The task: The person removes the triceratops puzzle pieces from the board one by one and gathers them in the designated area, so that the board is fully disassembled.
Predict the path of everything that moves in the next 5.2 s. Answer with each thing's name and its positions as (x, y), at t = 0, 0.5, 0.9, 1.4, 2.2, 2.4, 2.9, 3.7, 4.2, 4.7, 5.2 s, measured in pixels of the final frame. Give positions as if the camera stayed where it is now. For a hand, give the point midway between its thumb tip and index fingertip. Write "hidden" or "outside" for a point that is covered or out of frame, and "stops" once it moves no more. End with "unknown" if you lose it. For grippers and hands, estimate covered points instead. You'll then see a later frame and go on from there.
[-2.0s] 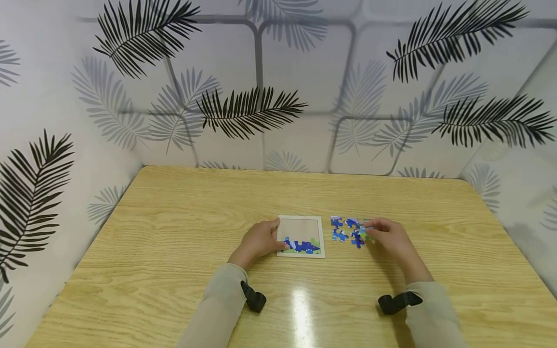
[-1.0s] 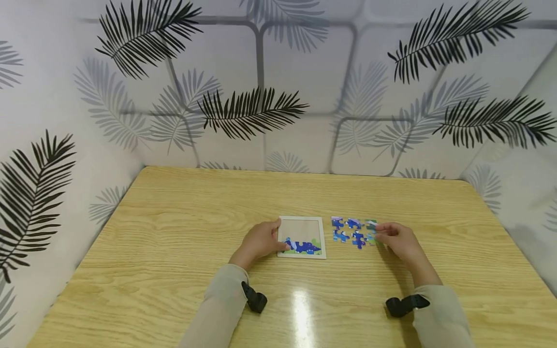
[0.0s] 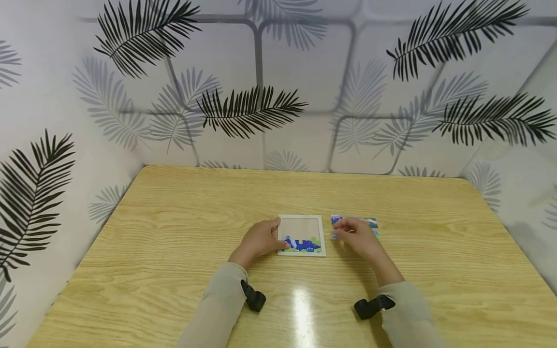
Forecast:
blue and green corner puzzle piece: (290, 244) (290, 244) (290, 244) (288, 243) (288, 243) (288, 243) (294, 239) (339, 247) stops
right hand: (332, 225) (304, 228) (292, 234) (289, 237) (290, 234) (290, 232) (298, 227) (339, 236) (340, 238) (329, 232) (308, 235)

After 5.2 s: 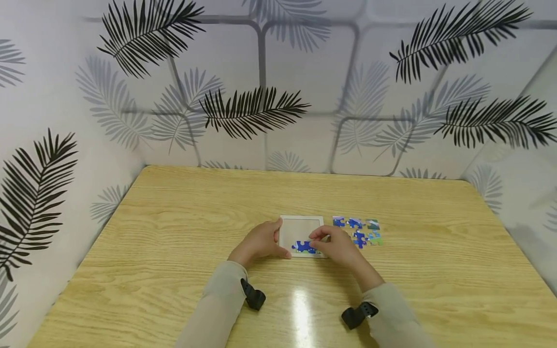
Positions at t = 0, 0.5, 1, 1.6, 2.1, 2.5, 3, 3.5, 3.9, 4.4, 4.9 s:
dark blue edge puzzle piece: (303, 246) (300, 247) (300, 246) (301, 246) (301, 246) (300, 247) (310, 242) (353, 239) (365, 252) stops
right hand: (309, 236) (301, 237) (299, 241) (301, 240) (303, 238) (303, 239) (313, 233) (351, 231) (360, 240) stops

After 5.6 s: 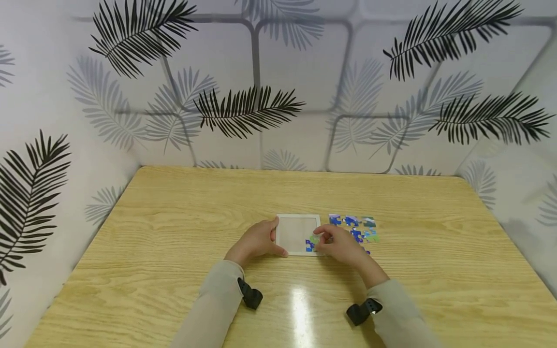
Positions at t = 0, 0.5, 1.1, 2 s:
blue and lime corner puzzle piece: (312, 245) (311, 245) (312, 245) (368, 244)
right hand: (314, 235) (311, 238) (313, 232) (362, 230)

